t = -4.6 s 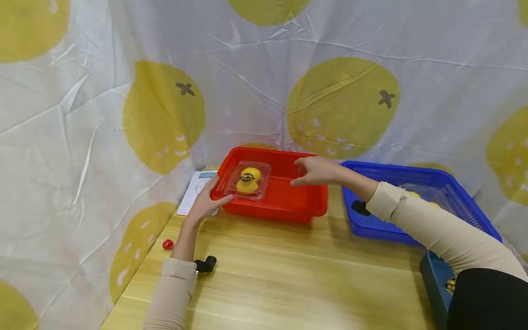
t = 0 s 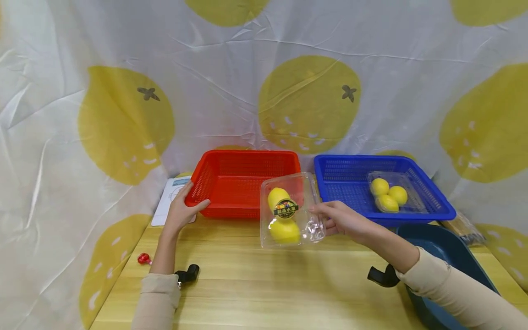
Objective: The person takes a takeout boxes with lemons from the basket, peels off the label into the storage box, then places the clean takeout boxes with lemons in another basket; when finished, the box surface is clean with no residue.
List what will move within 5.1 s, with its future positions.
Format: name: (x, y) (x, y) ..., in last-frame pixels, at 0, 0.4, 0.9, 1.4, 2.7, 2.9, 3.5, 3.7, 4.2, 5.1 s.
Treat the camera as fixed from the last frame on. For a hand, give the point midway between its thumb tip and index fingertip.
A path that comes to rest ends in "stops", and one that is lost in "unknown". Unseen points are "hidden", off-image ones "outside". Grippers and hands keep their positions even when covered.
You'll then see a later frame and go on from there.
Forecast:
clear plastic box with two lemons: (290, 211) (309, 240) (312, 254) stops
black and gold label sticker: (285, 209) (305, 238) (308, 252) (312, 254) stops
right hand: (304, 214) (322, 241) (326, 253) (330, 265) (328, 263) (328, 264) (328, 262) (328, 261) (330, 247) (305, 249)

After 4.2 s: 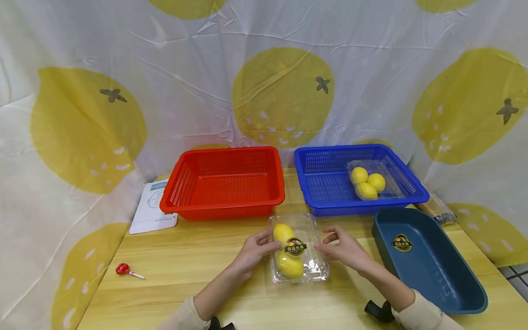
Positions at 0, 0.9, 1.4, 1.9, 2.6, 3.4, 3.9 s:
right hand: (312, 239) (288, 244) (289, 246) (288, 250) (289, 246) stops

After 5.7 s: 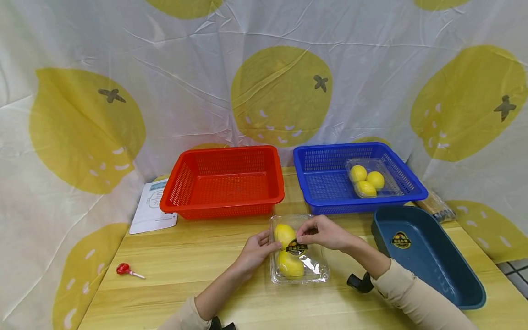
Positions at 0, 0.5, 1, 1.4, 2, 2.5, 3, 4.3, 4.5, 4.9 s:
black and gold label sticker: (297, 247) (298, 246) (305, 236) (303, 239) (314, 234) (365, 219) (404, 254) hidden (412, 261) (413, 261)
right hand: (293, 243) (295, 243) (301, 233) (300, 235) (312, 229) (362, 215) (401, 248) unknown

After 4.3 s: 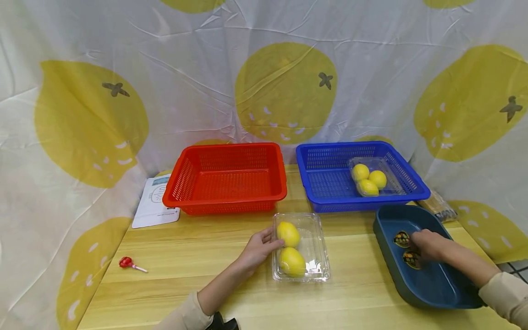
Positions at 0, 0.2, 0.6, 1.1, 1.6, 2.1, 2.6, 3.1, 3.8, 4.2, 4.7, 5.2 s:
left hand: (275, 234) (275, 234) (276, 236) (276, 238) (278, 240) (279, 242) (280, 241) (273, 231) (305, 197) (309, 186) stops

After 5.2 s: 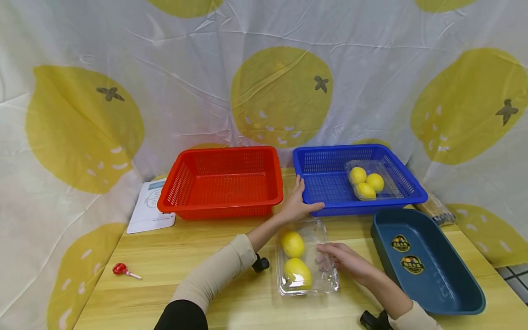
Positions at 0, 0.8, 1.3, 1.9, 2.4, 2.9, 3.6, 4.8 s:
clear plastic box with two lemons: (306, 257) (330, 259) (354, 218) (348, 174) (336, 168) (328, 172) (325, 177) (327, 181)
right hand: (313, 251) (337, 248) (361, 205) (362, 160) (349, 155) (339, 161) (329, 167) (335, 167)

